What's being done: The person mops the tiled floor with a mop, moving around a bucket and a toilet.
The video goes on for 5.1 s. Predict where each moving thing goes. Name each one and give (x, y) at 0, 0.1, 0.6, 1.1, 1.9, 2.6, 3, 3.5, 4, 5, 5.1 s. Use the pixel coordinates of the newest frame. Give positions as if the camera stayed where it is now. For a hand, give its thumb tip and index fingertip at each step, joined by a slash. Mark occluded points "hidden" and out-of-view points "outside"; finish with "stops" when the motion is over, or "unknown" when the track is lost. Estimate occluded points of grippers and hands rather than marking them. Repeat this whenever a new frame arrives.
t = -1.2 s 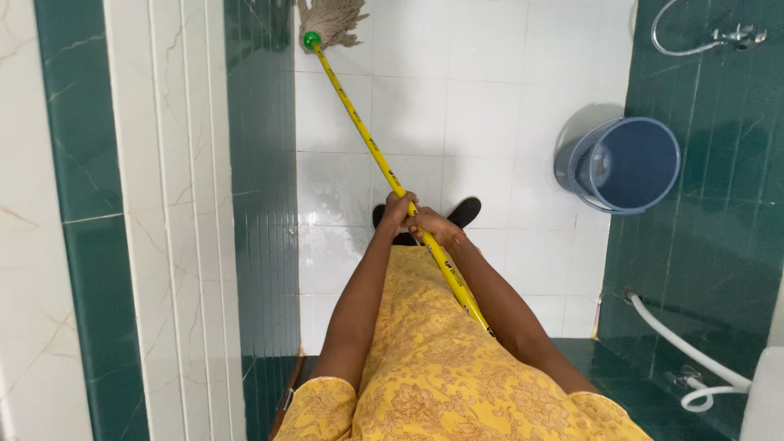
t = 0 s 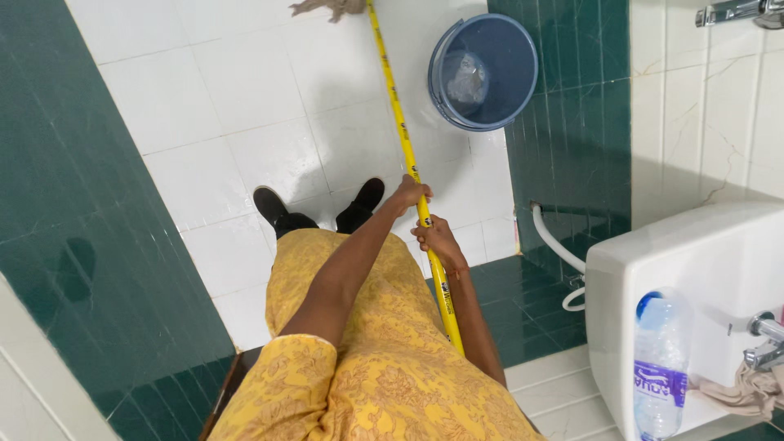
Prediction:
yellow-handled string mop: (402, 127) (418, 129) (400, 138) (293, 173) (205, 242) (311, 200) (408, 191) (428, 191) (362, 203) (226, 268) (231, 268)
left hand: (427, 188)/(413, 182) (439, 192)/(428, 187) (424, 201)/(414, 198) (342, 217)/(330, 214) (279, 255)/(283, 259) (372, 232)/(373, 235) (442, 239)/(432, 237) (457, 252)/(441, 246) (401, 253)/(391, 249) (300, 279)/(305, 282) (298, 275)/(301, 276)
right hand: (411, 231)/(416, 227) (420, 234)/(425, 231) (399, 241)/(404, 241) (322, 269)/(328, 267) (268, 307)/(271, 306) (369, 286)/(371, 284) (432, 291)/(433, 288) (438, 291)/(438, 290) (373, 298)/(380, 302) (296, 335)/(307, 332) (303, 343)/(314, 340)

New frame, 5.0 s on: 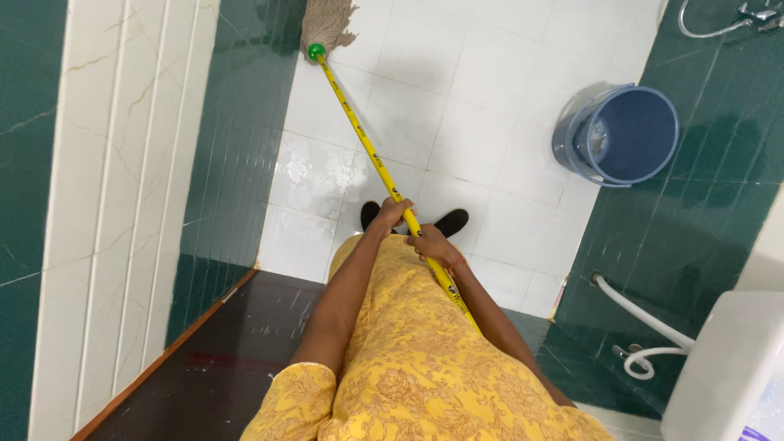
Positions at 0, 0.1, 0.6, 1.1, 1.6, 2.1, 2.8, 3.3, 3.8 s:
yellow-handled string mop: (371, 152) (376, 154) (450, 167) (555, 177) (574, 162) (586, 96) outside outside outside
left hand: (413, 204)/(412, 210) (412, 200)/(411, 204) (466, 219)/(454, 219) (543, 237)/(526, 228) (558, 230)/(539, 221) (563, 163)/(546, 163) (518, 52)/(512, 61) (461, 20)/(457, 32) outside
right hand: (404, 240)/(413, 244) (408, 249)/(417, 253) (470, 272)/(474, 275) (539, 276)/(540, 278) (550, 255)/(549, 255) (551, 174)/(550, 176) (517, 63)/(519, 72) (473, 40)/(477, 44) outside

